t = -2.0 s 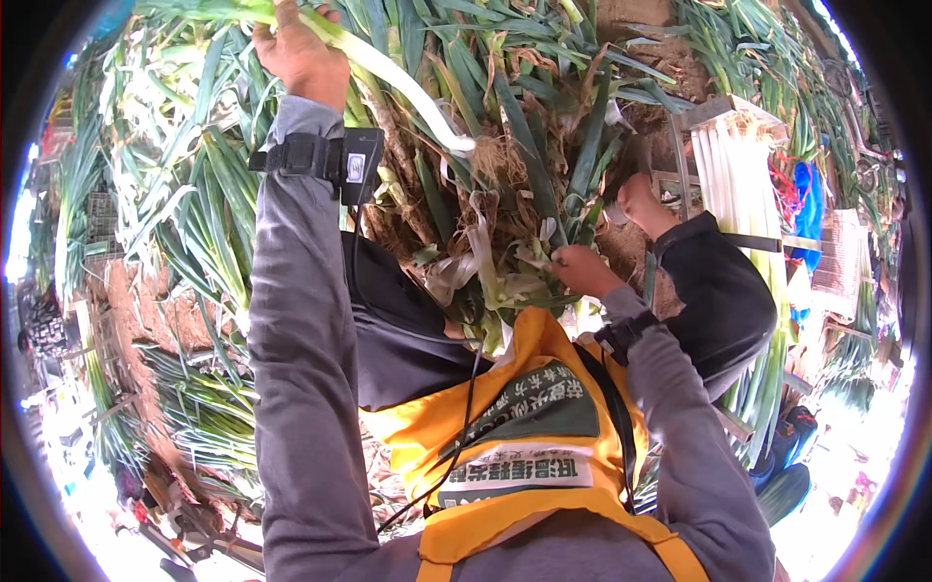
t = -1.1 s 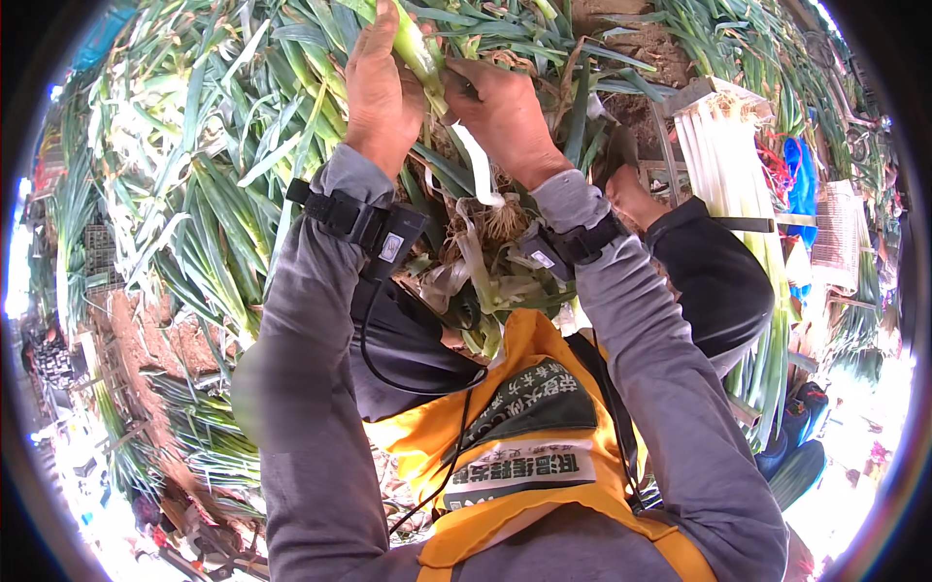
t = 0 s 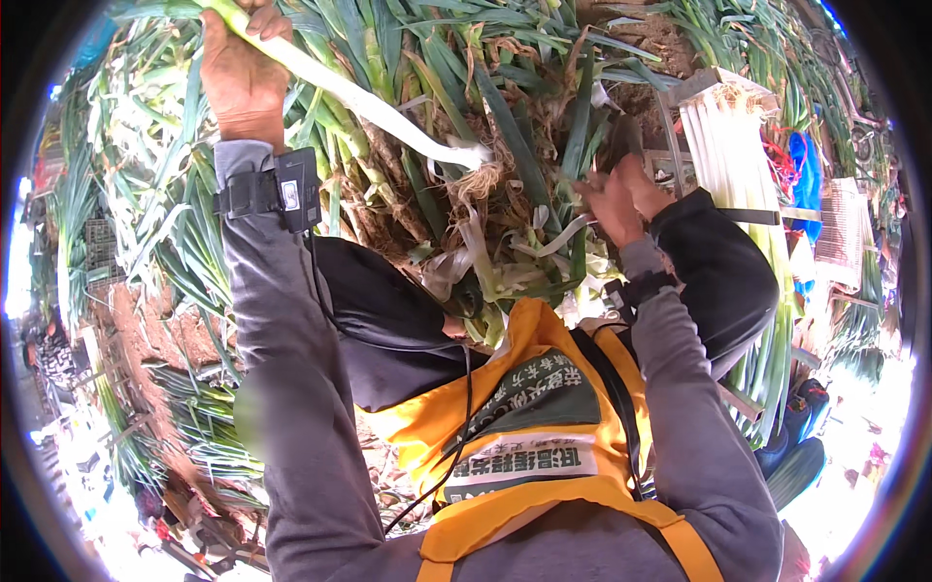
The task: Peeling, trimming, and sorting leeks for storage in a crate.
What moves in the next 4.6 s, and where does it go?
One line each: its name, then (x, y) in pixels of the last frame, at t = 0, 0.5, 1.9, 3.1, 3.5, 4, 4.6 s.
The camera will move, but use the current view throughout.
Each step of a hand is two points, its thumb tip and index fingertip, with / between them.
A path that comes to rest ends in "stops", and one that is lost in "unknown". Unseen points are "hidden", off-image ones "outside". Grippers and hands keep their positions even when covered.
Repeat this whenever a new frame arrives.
peeled leek with curved white stalk: (338, 87) (352, 107) (404, 57) (379, 64) (368, 47) (839, 115) (769, 227)
left hand: (209, 14)/outside (220, 9)/outside (332, 4)/(309, 5) (271, 35)/(275, 37) (249, 41)/(262, 41) (383, 27)/(383, 31) (459, 56)/(463, 61)
right hand: (587, 176)/(583, 171) (485, 201)/(482, 187) (473, 220)/(470, 209) (530, 156)/(521, 164) (482, 172)/(484, 144) (770, 58)/(766, 48) (762, 246)/(769, 246)

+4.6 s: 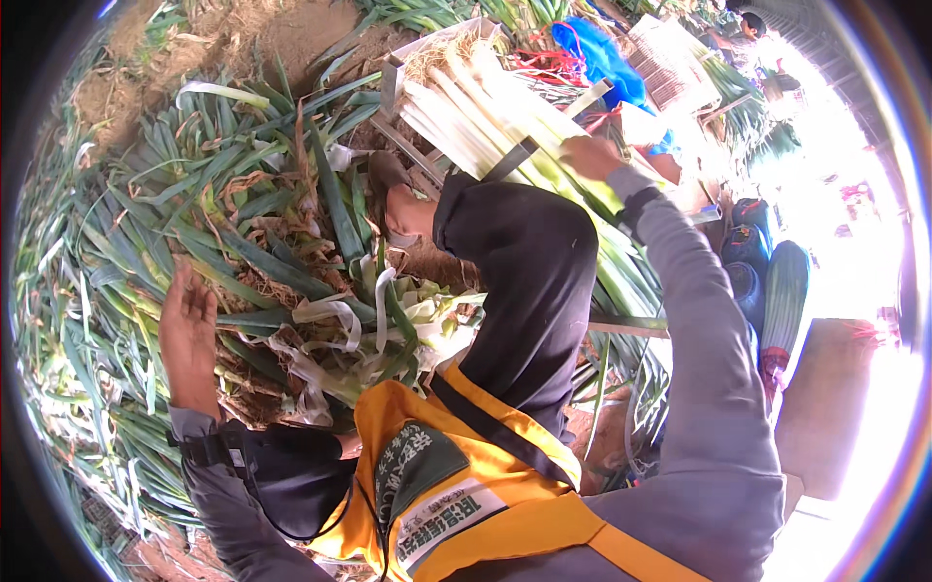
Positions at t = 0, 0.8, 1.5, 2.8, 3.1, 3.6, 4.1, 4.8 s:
peeled leek with curved white stalk: (550, 135) (488, 127) hidden hidden hidden hidden hidden hidden
thick leek with bushy roots: hidden hidden hidden (222, 195) (171, 257) (186, 305) (174, 292) (190, 248)
left hand: (169, 284)/(181, 274) (222, 264)/(237, 259) (136, 290)/(169, 262) (117, 304)/(128, 292) (127, 274)/(141, 268) (138, 287)/(139, 281) (177, 284)/(166, 259) (204, 268)/(186, 243)
right hand: (557, 158)/(565, 151) (511, 137)/(511, 134) (167, 274)/(156, 244) (277, 251)/(280, 242) (273, 321)/(275, 301) (302, 297)/(315, 290) (145, 239)/(132, 211) outside

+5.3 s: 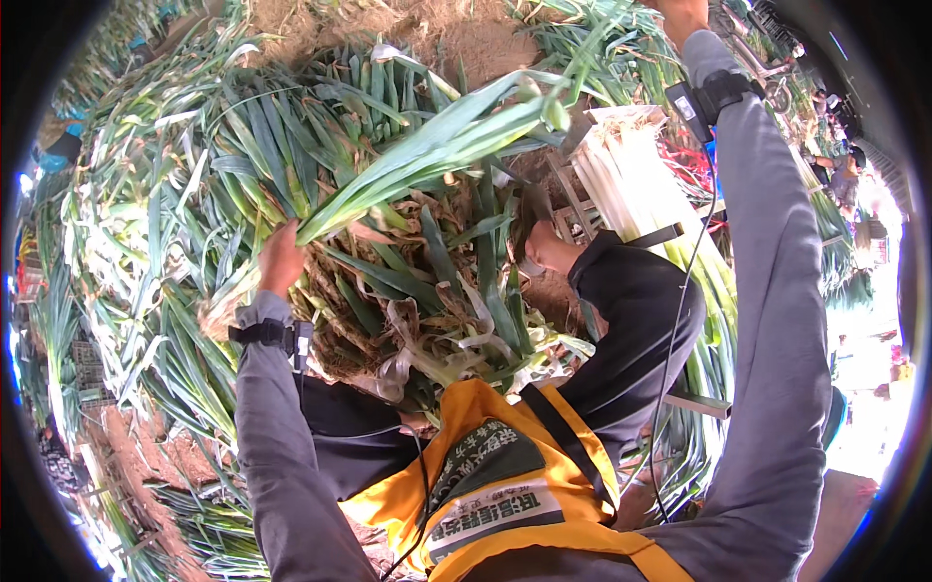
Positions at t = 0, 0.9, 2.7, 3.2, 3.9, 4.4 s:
thick leek with bushy roots: (328, 218) (210, 231) (333, 193) (245, 207) (293, 209) (263, 205)
left hand: (294, 243)/(296, 220) (202, 191)/(193, 185) (287, 186)/(281, 175) (251, 212)/(236, 201) (263, 213)/(273, 175) (244, 225)/(240, 179)
right hand: outside (481, 18)/(475, 22) (683, 57)/(671, 45) unknown

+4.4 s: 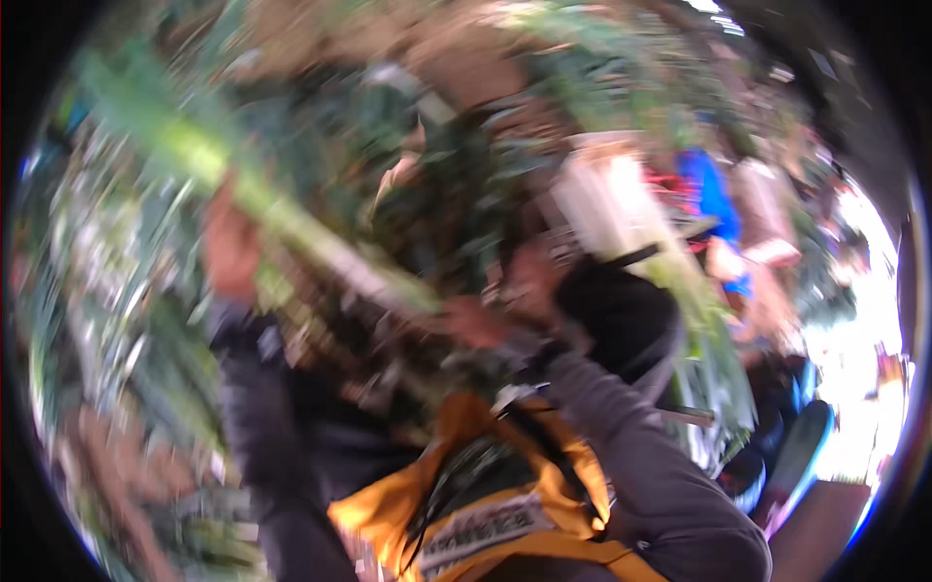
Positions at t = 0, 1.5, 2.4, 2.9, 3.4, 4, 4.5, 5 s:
thick leek with bushy roots: (269, 207) (330, 238) (261, 237) (248, 263) (239, 251) (278, 223) (278, 222) (285, 225)
left hand: (248, 224)/(250, 178) (294, 186)/(300, 177) (203, 179)/(200, 176) (175, 206)/(185, 206) (161, 224)/(170, 222) (192, 185)/(213, 171) (207, 173)/(217, 167) (228, 168)/(224, 165)
right hand: (440, 333)/(428, 319) (320, 221)/(327, 204) (436, 297)/(447, 285) (360, 335)/(373, 324) (456, 347)/(459, 337) (360, 276)/(366, 258) (379, 313)/(383, 308) (473, 312)/(473, 307)

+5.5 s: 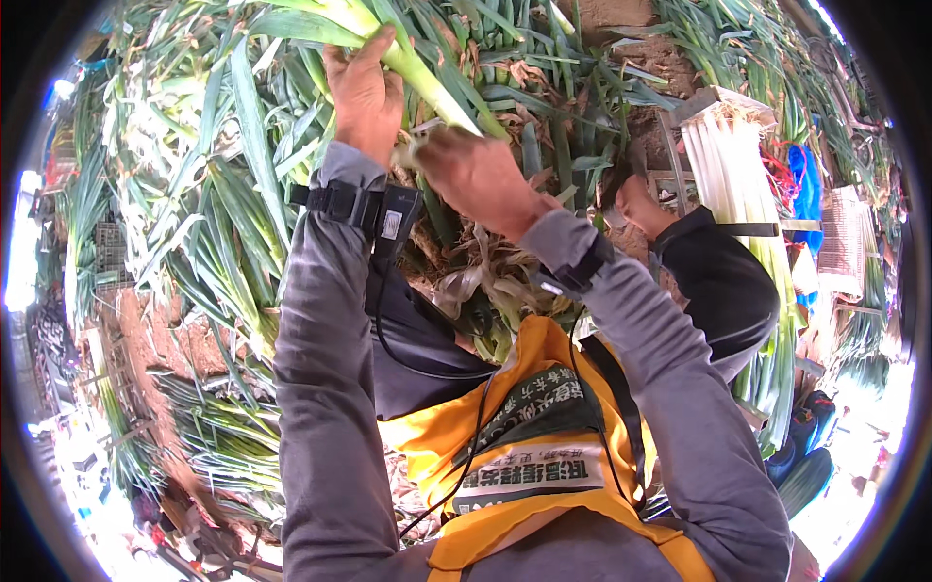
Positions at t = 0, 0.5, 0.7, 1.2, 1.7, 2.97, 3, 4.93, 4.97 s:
thick leek with bushy roots: (419, 79) (394, 87) (387, 75) (376, 82) (422, 95) (400, 111) (393, 109) (372, 110) (376, 112)
broad green outer leek leaf: hidden hidden hidden hidden hidden (521, 109) (542, 115) hidden hidden
left hand: (391, 33)/(351, 22) (324, 29)/(288, 31) (319, 12)/(282, 19) (257, 33)/(272, 22) (339, 16)/(362, 12) (353, 29)/(334, 20) (345, 30)/(325, 22) (230, 53)/(270, 31) (232, 53)/(274, 32)
right hand: (431, 171)/(433, 161) (487, 221)/(485, 213) (561, 289)/(569, 286) (514, 176)/(518, 151) (447, 87)/(454, 73) (543, 78)/(545, 82) (572, 79)/(573, 84) (491, 189)/(487, 169) (490, 190)/(485, 169)

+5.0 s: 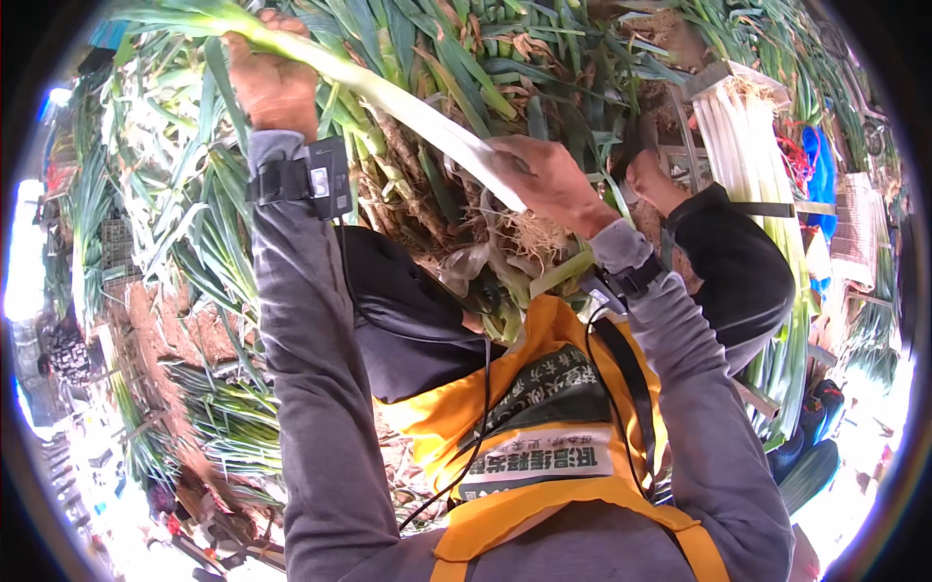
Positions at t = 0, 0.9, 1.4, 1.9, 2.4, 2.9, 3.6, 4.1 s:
thick leek with bushy roots: (371, 89) (376, 86) (345, 100) (352, 94) (356, 100) (341, 150) (360, 82) (368, 72)
white leek sheath strip: hidden (473, 126) (462, 216) (501, 196) hidden hidden hidden hidden
left hand: (220, 42)/(261, 17) (230, 25)/outside (205, 45)/(243, 20) (231, 75)/(238, 72) (223, 81)/(241, 72) (258, 87)/(265, 86) (221, 79)/(234, 82) (244, 39)/(256, 35)
right hand: (494, 164)/(488, 142) (521, 164)/(526, 180) (518, 163)/(500, 147) (578, 220)/(573, 198) (499, 174)/(508, 142) (505, 253)/(488, 247) (560, 224)/(553, 217) (513, 144)/(516, 132)

